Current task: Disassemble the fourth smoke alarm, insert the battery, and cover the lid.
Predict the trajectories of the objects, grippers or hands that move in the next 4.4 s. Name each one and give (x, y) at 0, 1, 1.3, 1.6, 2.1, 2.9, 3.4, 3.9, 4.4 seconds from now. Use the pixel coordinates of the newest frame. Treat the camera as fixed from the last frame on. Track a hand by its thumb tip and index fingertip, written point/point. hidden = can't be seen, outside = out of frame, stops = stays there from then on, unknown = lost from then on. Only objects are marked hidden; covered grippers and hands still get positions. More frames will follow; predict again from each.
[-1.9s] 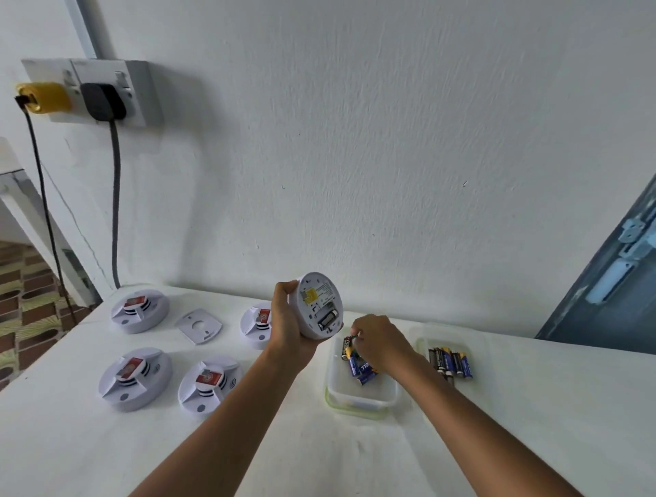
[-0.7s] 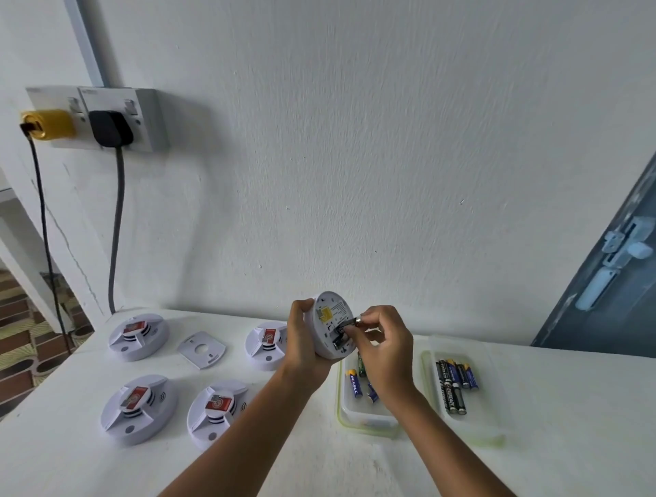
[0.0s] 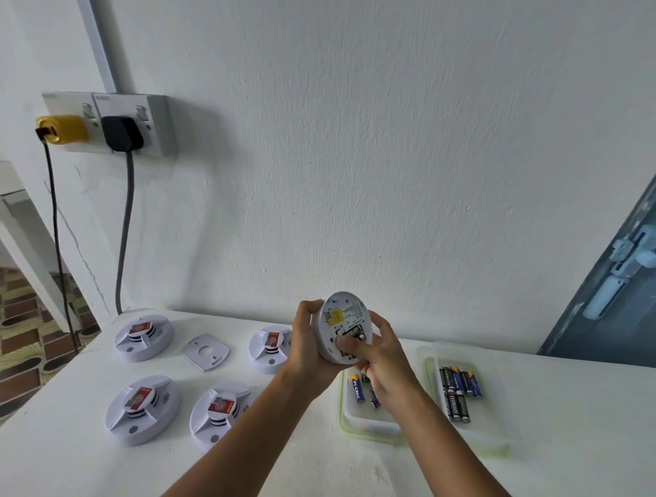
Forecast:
white round smoke alarm: (342, 327) (340, 327) (339, 332) (343, 334) (319, 350) (112, 342) (115, 340) (123, 342) (131, 327)
white mounting plate lid: (205, 351) (205, 351) (205, 351) (205, 351) (205, 351) (191, 349) (124, 335) (131, 339) (137, 325)
black AA battery: (351, 332) (343, 335) (343, 340) (346, 343) (323, 358) (118, 346) hidden hidden hidden
left hand: (324, 304)/(356, 307) (319, 297)/(360, 309) (320, 303)/(358, 311) (324, 307)/(362, 315) (296, 323)/(336, 328) (95, 319)/(127, 319) (107, 315)/(145, 316) (116, 314)/(151, 320) (117, 313)/(135, 308)
right hand: (333, 344)/(355, 311) (337, 351)/(341, 306) (338, 349)/(343, 313) (343, 349)/(348, 318) (316, 363)/(319, 334) (195, 362)/(205, 356) (115, 340)/(126, 319) (111, 349)/(139, 315) (170, 296)/(158, 314)

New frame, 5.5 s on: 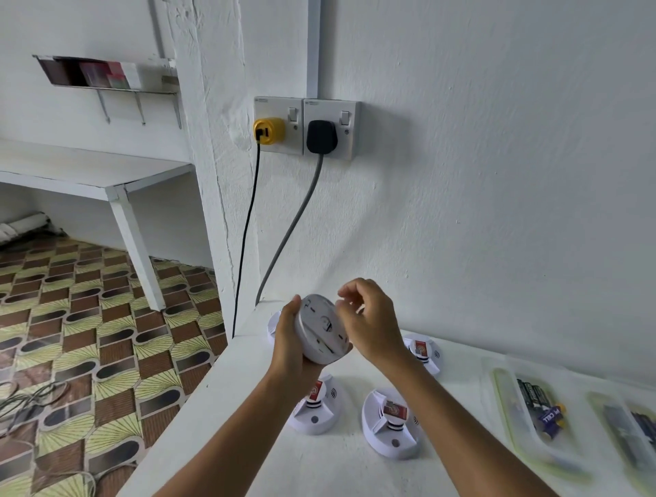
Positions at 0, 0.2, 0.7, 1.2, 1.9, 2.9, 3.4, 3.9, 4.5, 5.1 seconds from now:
white round smoke alarm: (320, 329) (314, 327) (311, 328) (313, 326) (308, 318) (237, 453) (242, 456) (237, 462) (237, 458) (240, 457)
left hand: (300, 296)/(334, 303) (301, 290)/(331, 301) (302, 292)/(327, 304) (307, 289)/(325, 302) (292, 277)/(320, 288) (199, 450)/(210, 432) stops
right hand: (338, 300)/(338, 296) (312, 327)/(321, 301) (311, 330)/(324, 314) (313, 322)/(327, 322) (343, 294)/(324, 291) (238, 492)/(241, 411) (245, 495)/(247, 415) (237, 480)/(243, 418) (244, 461)/(243, 417) (244, 496)/(246, 418)

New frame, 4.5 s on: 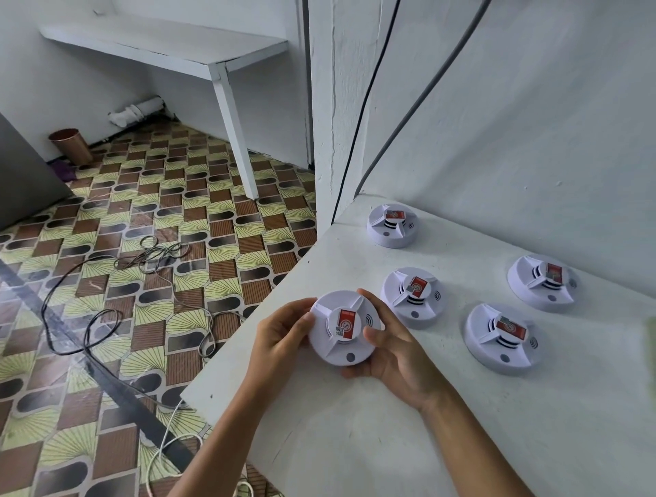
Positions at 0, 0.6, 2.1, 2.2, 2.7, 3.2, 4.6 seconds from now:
right hand: (356, 330)/(349, 295) (349, 358)/(351, 296) (386, 307)/(350, 294) (390, 305)/(350, 293) (389, 304)/(350, 291) (384, 309)/(349, 293) (376, 310)/(349, 296)

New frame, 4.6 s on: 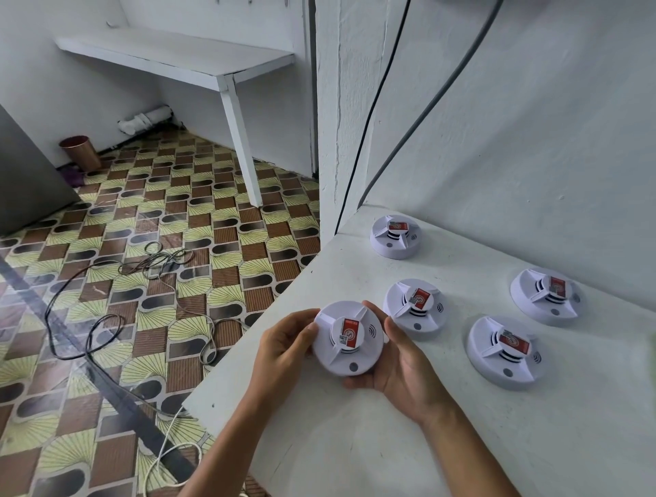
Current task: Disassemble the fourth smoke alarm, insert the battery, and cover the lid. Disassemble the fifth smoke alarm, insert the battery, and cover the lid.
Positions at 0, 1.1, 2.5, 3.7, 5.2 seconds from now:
white round smoke alarm: (347, 337) (347, 338) (455, 266) (443, 257) (443, 257)
white round smoke alarm: (546, 295) (546, 295) (546, 295) (552, 297) (573, 280)
left hand: (313, 326)/(324, 314) (313, 327)/(324, 315) (433, 236)/(434, 221) (558, 321)/(554, 301) (579, 250)/(609, 265)
right hand: (378, 321)/(351, 307) (375, 320)/(351, 308) (448, 276)/(466, 256) (606, 274)/(609, 258) (585, 306)/(603, 275)

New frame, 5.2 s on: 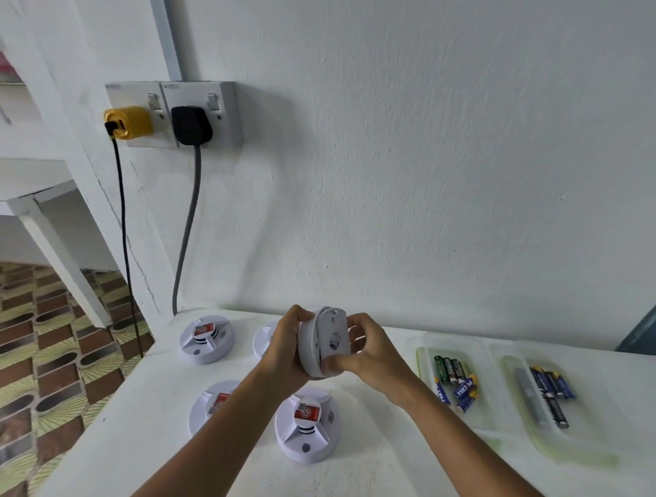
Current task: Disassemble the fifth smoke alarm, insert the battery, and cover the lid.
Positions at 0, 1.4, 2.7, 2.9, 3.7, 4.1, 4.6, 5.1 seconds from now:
white round smoke alarm: (316, 343) (514, 347) (563, 356) (547, 353) (540, 351) (540, 354) (532, 345) (528, 353)
white mounting plate lid: (332, 339) (327, 358) stops
blue and yellow AA battery: hidden (494, 356) (555, 405) (563, 412) stops
blue and yellow AA battery: hidden hidden hidden hidden hidden (571, 368) (600, 359) (601, 421)
left hand: (313, 317)/(338, 321) (497, 321)/(496, 313) (548, 331)/(535, 316) (519, 324)/(526, 318) (513, 324)/(525, 332) (517, 324)/(524, 336) (501, 316)/(508, 322) (504, 321)/(504, 330)
right hand: (322, 366)/(335, 331) (501, 355)/(496, 356) (558, 383)/(550, 380) (565, 377)/(562, 383) (546, 363)/(534, 354) (547, 360)/(530, 343) (563, 354)/(564, 353) (581, 381)/(563, 379)

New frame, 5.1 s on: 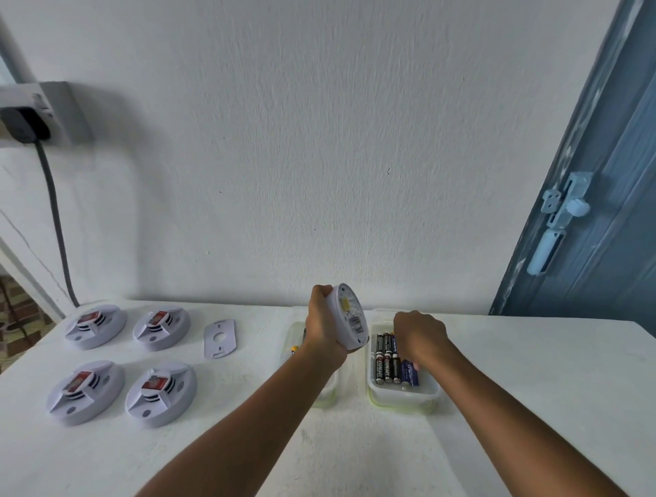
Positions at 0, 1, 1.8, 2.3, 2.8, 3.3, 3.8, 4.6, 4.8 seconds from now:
white round smoke alarm: (347, 317) (265, 309) (252, 293) (255, 298) (253, 307) (249, 310) (253, 304) (253, 290) (246, 287)
blue and yellow AA battery: (414, 374) (401, 373) stops
blue and yellow AA battery: hidden (313, 352) (262, 304) (261, 314) (261, 321) (257, 324) (260, 320) (257, 308) (248, 307)
blue and yellow AA battery: (293, 359) (293, 359) (293, 359) (293, 359) (295, 353) (284, 302) (250, 308) (252, 297) (240, 296)
left hand: (336, 290)/(349, 299) (250, 287)/(269, 292) (232, 273)/(264, 272) (236, 278)/(265, 278) (234, 283)/(259, 288) (229, 289)/(254, 291) (237, 281)/(265, 288) (237, 265)/(270, 268) (228, 260)/(259, 262)
right hand: (418, 342)/(406, 342) (326, 343)/(314, 340) (277, 295)/(267, 293) (271, 319)/(268, 299) (298, 358)/(298, 344) (290, 300)/(294, 292) (260, 311)/(255, 307) (256, 275)/(269, 257) (246, 288)/(260, 256)

